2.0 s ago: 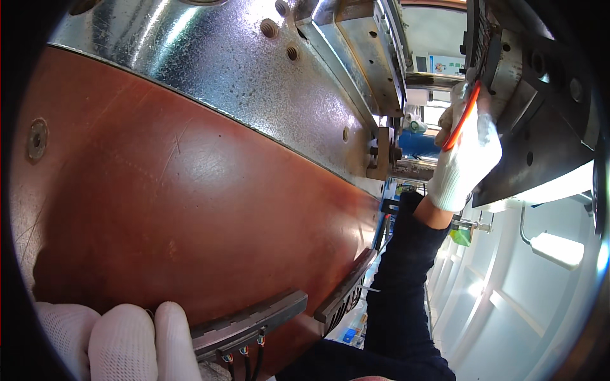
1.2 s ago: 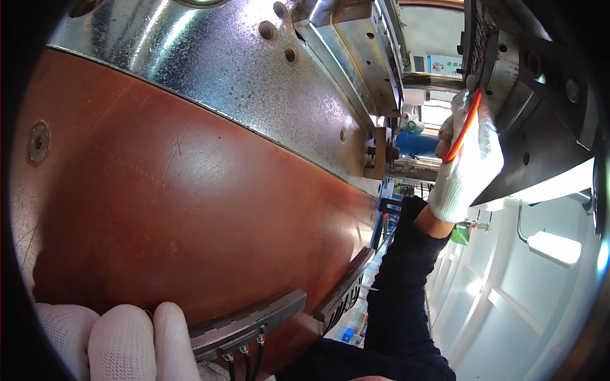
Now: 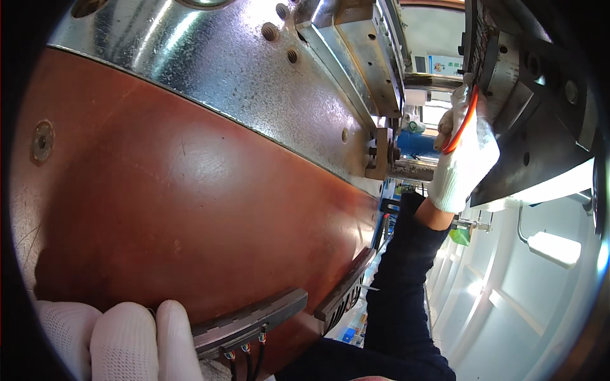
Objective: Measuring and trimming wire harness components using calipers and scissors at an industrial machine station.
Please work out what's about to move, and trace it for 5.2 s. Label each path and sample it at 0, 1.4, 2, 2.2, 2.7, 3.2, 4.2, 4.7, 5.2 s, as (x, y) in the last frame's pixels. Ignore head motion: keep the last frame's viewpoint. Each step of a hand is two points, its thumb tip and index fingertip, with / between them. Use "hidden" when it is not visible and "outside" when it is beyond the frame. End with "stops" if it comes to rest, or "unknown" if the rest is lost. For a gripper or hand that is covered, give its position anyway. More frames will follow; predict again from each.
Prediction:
left hand: (119, 300)/(140, 298) (130, 297)/(149, 304) (125, 304)/(144, 310) (112, 301)/(137, 306) (121, 297)/(150, 294) (123, 305)/(143, 300) (113, 299)/(134, 296) stops
right hand: (461, 107)/(460, 95) (460, 104)/(464, 87) (460, 108)/(467, 90) (458, 109)/(467, 91) (460, 110)/(469, 94) (459, 100)/(470, 83) (462, 104)/(467, 88) (461, 101)/(463, 89) (461, 106)/(458, 92)

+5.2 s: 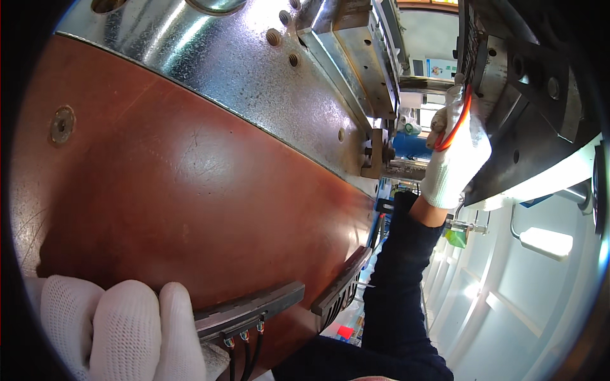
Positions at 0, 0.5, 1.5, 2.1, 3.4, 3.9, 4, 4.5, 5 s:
red-handled scissors: (463, 105) (467, 109) (461, 111) (409, 168) (452, 116) (456, 119) (456, 119) stops
left hand: (120, 293)/(136, 284) (121, 297)/(136, 286) (124, 300)/(138, 285) (185, 330)/(167, 271) (201, 233)/(194, 212) (195, 236)/(193, 214) (196, 236)/(194, 213) (182, 244)/(184, 217) (180, 241)/(170, 215)
right hand: (454, 108)/(451, 94) (454, 111)/(455, 97) (456, 104)/(456, 93) (415, 163)/(403, 123) (437, 108)/(430, 106) (443, 105)/(439, 102) (441, 105)/(439, 102) (443, 100)/(439, 100) (446, 105)/(446, 99)

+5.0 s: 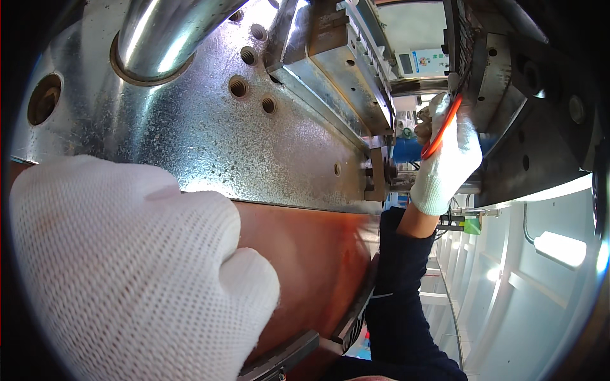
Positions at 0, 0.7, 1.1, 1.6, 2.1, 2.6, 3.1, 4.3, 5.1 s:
red-handled scissors: (451, 114) (442, 112) (451, 118) (450, 116) (445, 116) (411, 129) (380, 145) (428, 99) (419, 89)
left hand: (188, 302)/(173, 284) (207, 303)/(208, 281) (207, 306)/(211, 281) (203, 306)/(207, 285) (208, 305)/(212, 283) (341, 229)/(323, 168) (383, 125)/(367, 127) (444, 179)/(393, 178) (400, 195)/(376, 190)
right hand: (441, 106)/(440, 98) (437, 101)/(435, 91) (443, 108)/(441, 101) (444, 107)/(444, 100) (441, 108)/(441, 101) (395, 134)/(437, 83) (386, 177)/(438, 131) (458, 93)/(428, 78) (461, 85)/(443, 66)

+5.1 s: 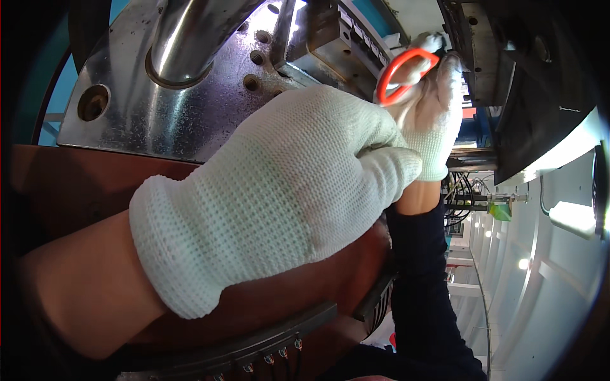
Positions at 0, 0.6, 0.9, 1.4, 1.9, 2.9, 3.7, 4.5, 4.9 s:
red-handled scissors: (419, 69) (421, 76) (432, 98) (409, 106) (429, 96) (456, 80) (457, 76) (456, 76) (440, 76)
left hand: (400, 166)/(383, 166) (392, 167)/(377, 176) (410, 150)/(382, 162) (384, 123)/(352, 147) (435, 88)/(392, 125) (440, 122)/(398, 128) (433, 124)/(396, 130) (422, 120)/(392, 136) (447, 125)/(411, 140)
right hand: (459, 60)/(438, 44) (418, 60)/(414, 44) (395, 80)/(381, 77) (420, 123)/(460, 89) (446, 82)/(428, 88) (467, 66)/(448, 62) (474, 66)/(453, 74) (460, 77)/(452, 59) (460, 70)/(444, 59)

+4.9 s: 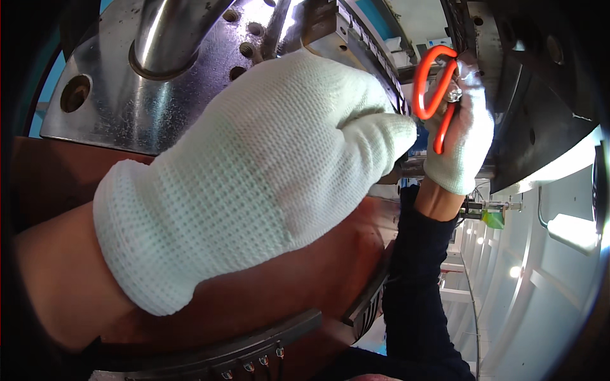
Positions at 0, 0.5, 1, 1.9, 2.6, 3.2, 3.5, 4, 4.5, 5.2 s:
red-handled scissors: (442, 81) (451, 84) (451, 78) (466, 82) (463, 77) (423, 225) (410, 220) (394, 203) (393, 200) (409, 214)
left hand: (451, 132)/(411, 146) (416, 145)/(388, 145) (391, 142)/(369, 148) (400, 139)/(380, 138) (386, 135)/(372, 141) (419, 51)/(406, 22) (433, 77)/(414, 47) (404, 73)/(397, 63) (411, 44)/(404, 41) (358, 153)/(370, 137)
right hand: (463, 76)/(447, 64) (466, 75)/(447, 71) (464, 78)/(445, 73) (469, 77)/(449, 77) (470, 78)/(452, 74) (446, 204)/(410, 197) (433, 201)/(404, 195) (413, 187)/(389, 179) (413, 184)/(391, 174) (436, 191)/(407, 179)

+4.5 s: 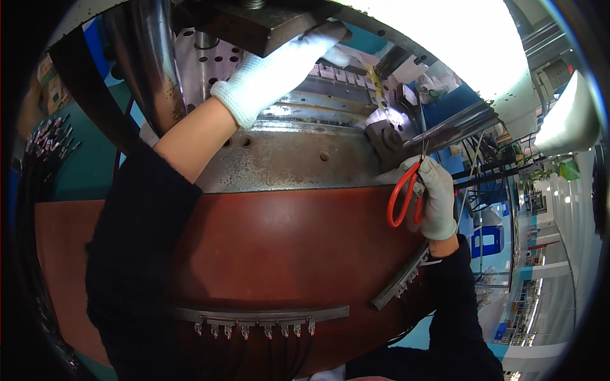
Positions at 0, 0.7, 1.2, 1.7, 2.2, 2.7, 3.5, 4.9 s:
red-handled scissors: (410, 185) (423, 194) (415, 68) (430, 61) (422, 56) (419, 62) (427, 65) (420, 63)
left hand: (333, 48)/(338, 44) (327, 157)/(334, 141) (316, 172)/(310, 170) stops
right hand: (422, 162)/(403, 161) (438, 161)/(413, 160) (422, 43)/(404, 46) (429, 43)/(423, 61) (423, 34)/(418, 55) (417, 35)/(406, 43) (430, 38)/(410, 41) (425, 49)/(415, 44)

